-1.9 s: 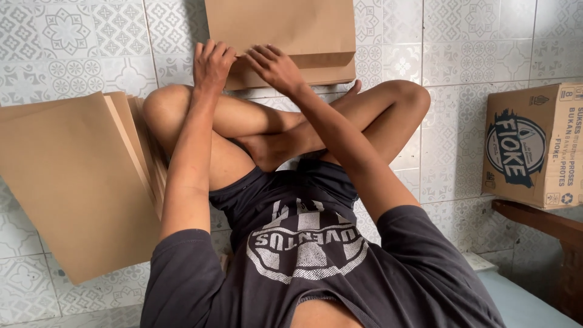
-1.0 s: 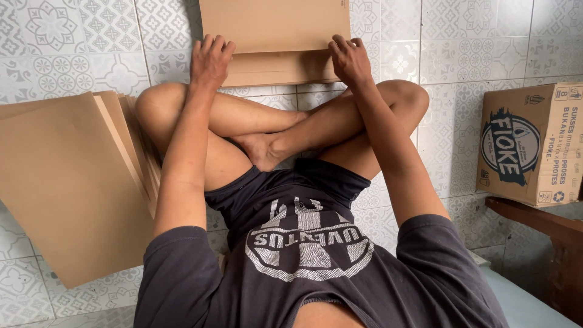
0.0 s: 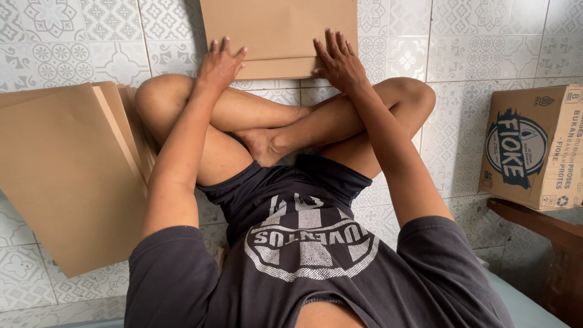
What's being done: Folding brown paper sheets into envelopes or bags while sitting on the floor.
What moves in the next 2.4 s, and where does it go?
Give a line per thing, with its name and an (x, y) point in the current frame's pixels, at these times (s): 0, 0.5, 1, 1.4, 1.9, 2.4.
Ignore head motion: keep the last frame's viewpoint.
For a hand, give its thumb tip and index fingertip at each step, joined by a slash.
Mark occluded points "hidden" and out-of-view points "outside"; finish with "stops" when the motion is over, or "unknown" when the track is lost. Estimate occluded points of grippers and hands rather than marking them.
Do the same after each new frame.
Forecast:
left hand: (241, 62)/(243, 46) (233, 57)/(252, 48) (297, 68)/(298, 42) (256, 65)/(244, 39) (210, 55)/(203, 42) (203, 54)/(194, 41)
right hand: (312, 71)/(316, 37) (323, 57)/(305, 42) (309, 69)/(308, 40) (306, 69)/(312, 36) (297, 61)/(316, 27) (230, 81)/(232, 43)

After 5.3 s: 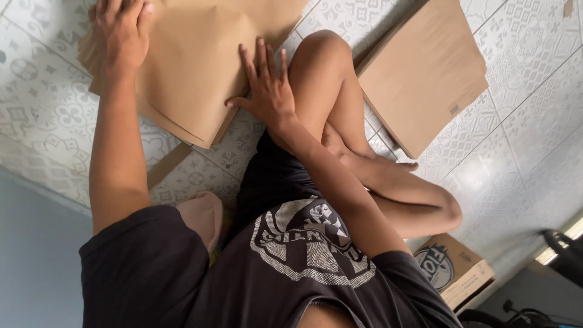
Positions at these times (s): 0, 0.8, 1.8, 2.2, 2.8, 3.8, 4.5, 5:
brown paper sheet: (193, 64) (175, 4) stops
brown paper sheet with barcode: (424, 77) (424, 77) (422, 45) (425, 42) (438, 38) (433, 45) (430, 42) (427, 43)
right hand: (223, 105)/(244, 46) (386, 79)/(411, 56) (442, 92)/(454, 84) (442, 92)/(452, 86) (438, 91)/(454, 84) (364, 38)/(377, 27) (412, 69)/(429, 60) (442, 96)/(457, 91)

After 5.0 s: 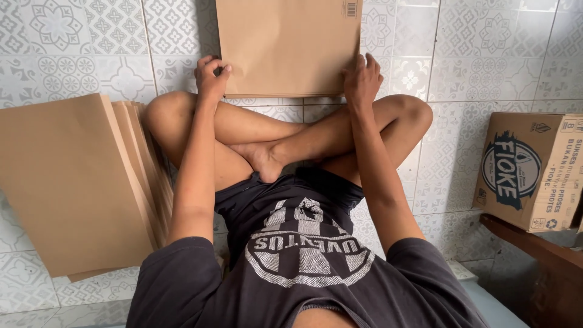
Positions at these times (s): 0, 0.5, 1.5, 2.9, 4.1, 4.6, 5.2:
brown paper sheet with barcode: (289, 46) (289, 53) (283, 53) (276, 55) (280, 48) (278, 47) (284, 51)
left hand: (229, 69)/(225, 67) (230, 70)/(226, 68) (221, 70)/(190, 24) (224, 59)/(220, 54) (221, 57)/(217, 56) (227, 57)/(221, 61) (227, 56)/(224, 61)
right hand: (346, 72)/(357, 57) (345, 74)/(353, 58) (342, 71)/(357, 37) (290, 71)/(295, 46) (334, 60)/(339, 51) (273, 71)/(273, 43) (337, 64)/(338, 64)

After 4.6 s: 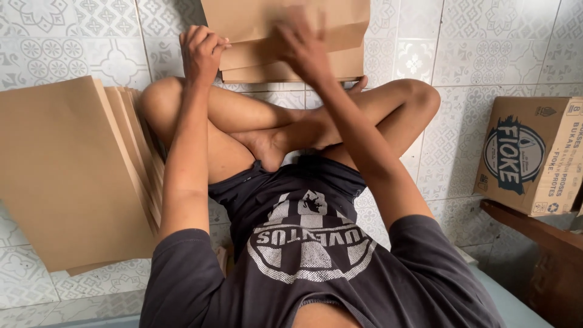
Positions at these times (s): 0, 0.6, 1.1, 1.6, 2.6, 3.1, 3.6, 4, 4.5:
brown paper sheet with barcode: (284, 29) (290, 34) (293, 31) (292, 36) (287, 45) (289, 35) (294, 32) (291, 34) (291, 38)
left hand: (230, 41)/(224, 45) (230, 40)/(226, 45) (232, 39)/(227, 44) (232, 39)/(229, 45) (252, 58)/(242, 34) (247, 46)/(242, 40) (246, 43)/(248, 47) (245, 44)/(248, 46) (260, 66)/(268, 48)
right hand: (278, 56)/(279, 25) (346, 48)/(347, 48) (277, 51)/(270, 32) (349, 45)/(349, 47) (325, 65)/(331, 31) (333, 44)/(337, 38) (274, 55)/(268, 41) (349, 52)/(348, 49) (320, 78)/(317, 44)

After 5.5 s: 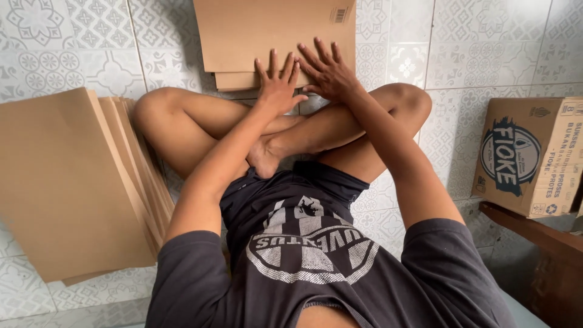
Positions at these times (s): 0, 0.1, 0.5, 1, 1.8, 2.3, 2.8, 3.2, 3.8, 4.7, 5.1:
brown paper sheet with barcode: (276, 35) (277, 34) (278, 34) (276, 31) (273, 34) (274, 33) (283, 53) (278, 59) (276, 47) (272, 31) (270, 35)
left hand: (307, 93)/(298, 62) (299, 92)/(290, 61) (208, 67)/(207, 56) (208, 66)/(201, 51) (205, 66)/(200, 52) (206, 61)/(204, 47) (202, 50)/(201, 42) (184, 16)/(196, 12) (204, 35)/(207, 32) (205, 52)/(200, 16) (207, 62)/(204, 28)
right hand: (302, 92)/(296, 56) (302, 93)/(296, 56) (304, 91)/(302, 47) (277, 66)/(301, 30) (298, 75)/(305, 42) (335, 52)/(350, 36) (336, 46)/(345, 34) (353, 14)/(347, 11) (347, 31)/(348, 21) (330, 49)/(345, 12) (333, 57)/(334, 36)

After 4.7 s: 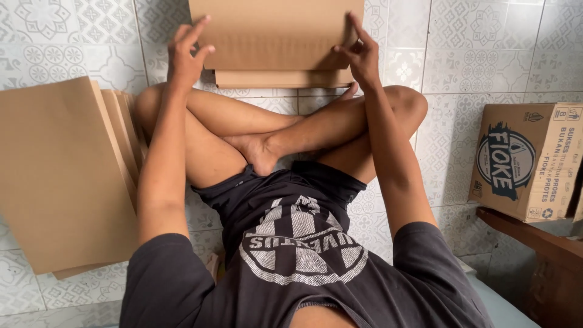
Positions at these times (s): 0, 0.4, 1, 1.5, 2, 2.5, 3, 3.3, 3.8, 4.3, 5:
brown paper sheet with barcode: (277, 33) (274, 37) (280, 41) (287, 36) (282, 42) (284, 40) (283, 43) (284, 40) (281, 48) stops
left hand: (210, 53)/(208, 18) (213, 63)/(210, 29) (217, 60)/(215, 41) (215, 58)/(221, 48) (219, 57)/(220, 51) (237, 61)/(237, 54) (248, 77)/(256, 59) (263, 85)/(262, 58) (247, 79)/(243, 61) (214, 68)/(215, 56) (212, 71)/(212, 58)
right hand: (333, 51)/(348, 16) (336, 59)/(337, 39) (304, 60)/(308, 41) (243, 63)/(234, 49) (353, 62)/(351, 66) (323, 60)/(324, 54) (310, 75)/(307, 50) (301, 87)/(300, 57) (298, 89)/(306, 51) (246, 91)/(259, 54) (324, 86)/(341, 57)

